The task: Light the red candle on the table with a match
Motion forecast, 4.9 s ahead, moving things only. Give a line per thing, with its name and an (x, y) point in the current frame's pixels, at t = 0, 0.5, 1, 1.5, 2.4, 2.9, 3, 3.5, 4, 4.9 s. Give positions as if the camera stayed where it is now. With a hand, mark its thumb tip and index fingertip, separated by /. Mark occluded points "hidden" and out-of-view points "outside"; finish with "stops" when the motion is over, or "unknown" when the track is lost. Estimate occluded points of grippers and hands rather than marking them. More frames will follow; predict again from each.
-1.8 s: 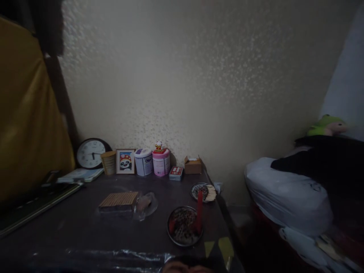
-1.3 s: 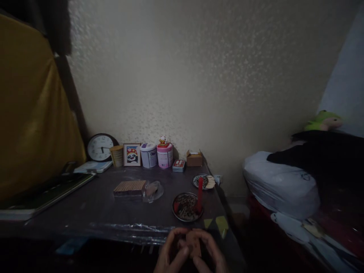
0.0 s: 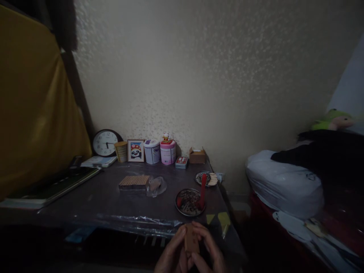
small brown matchbox: (192, 241) (192, 239) (193, 237) (194, 237) (194, 252) (193, 250) (191, 250) (189, 255) stops
left hand: (187, 229)/(193, 227) (187, 229)/(192, 226) (188, 230)/(194, 223) (188, 230)/(193, 223) (192, 234)/(203, 234) (191, 233)/(203, 237) (191, 233)/(203, 238) (190, 235)/(199, 237) (189, 236)/(199, 240) (191, 237)/(200, 241)
right hand: (194, 252)/(191, 230) (195, 249)/(192, 227) (197, 244)/(193, 225) (198, 243)/(192, 225) (203, 237)/(202, 244) (202, 237)/(203, 242) (202, 237)/(201, 243) (200, 246)/(200, 255) (199, 246)/(198, 254) (199, 248)/(197, 253)

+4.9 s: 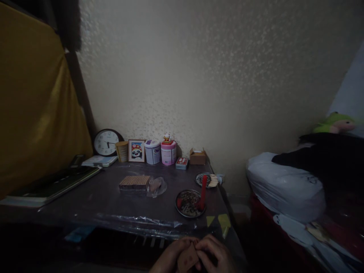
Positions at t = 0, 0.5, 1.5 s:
small brown matchbox: (188, 258) (188, 258) (184, 251)
left hand: (191, 238)/(200, 243) (189, 240)/(198, 243) (184, 232)/(193, 229)
right hand: (199, 249)/(197, 255) (199, 249)/(199, 259) (205, 241)/(200, 245)

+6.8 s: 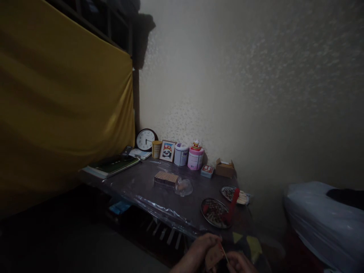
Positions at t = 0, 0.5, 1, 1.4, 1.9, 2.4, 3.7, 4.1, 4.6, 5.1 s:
small brown matchbox: (214, 256) (214, 251) (210, 246) (207, 244) (212, 248) (220, 244) (221, 240) (222, 241) (221, 239) (220, 236)
wooden matchstick: hidden hidden hidden (218, 254) hidden hidden (238, 242) (238, 244) (242, 244) (233, 236)
left hand: (214, 239)/(220, 241) (213, 235)/(218, 235) (208, 230)/(214, 229) (204, 227)/(209, 231) (210, 231)/(214, 235) (218, 239)/(219, 233) (217, 240)/(217, 235) (219, 242)/(220, 236) (218, 241)/(219, 235) (216, 239)/(218, 232)

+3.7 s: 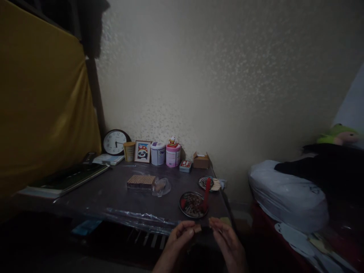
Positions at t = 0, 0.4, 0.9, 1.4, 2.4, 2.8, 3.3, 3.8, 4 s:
wooden matchstick: (211, 226) (211, 227) (215, 226) (205, 222) (204, 227) stops
right hand: (215, 231)/(212, 225) (215, 228)/(212, 225) (219, 224)/(215, 222) (212, 227)/(207, 223) (211, 233)/(205, 229) (211, 234)/(206, 230) stops

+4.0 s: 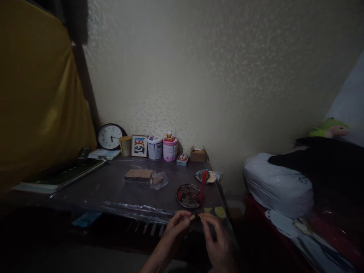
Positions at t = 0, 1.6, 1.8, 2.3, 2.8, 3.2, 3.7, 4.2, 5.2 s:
wooden matchstick: (200, 216) hidden (220, 205) (218, 199) (215, 191) (212, 183) (212, 174) stops
left hand: (188, 220)/(189, 216) (185, 217)/(188, 216) (185, 216)/(188, 216) stops

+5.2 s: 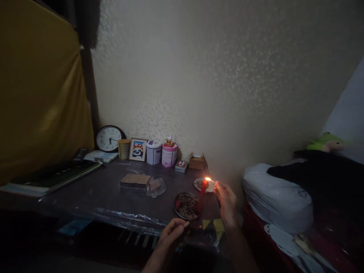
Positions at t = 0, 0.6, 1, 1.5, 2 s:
wooden matchstick: (211, 181) (211, 181) (210, 180) (212, 181) (227, 174)
right hand: (217, 183)/(216, 185) (216, 183)/(215, 184) (215, 183)/(215, 183) (217, 184)/(217, 184) (235, 178)/(235, 180)

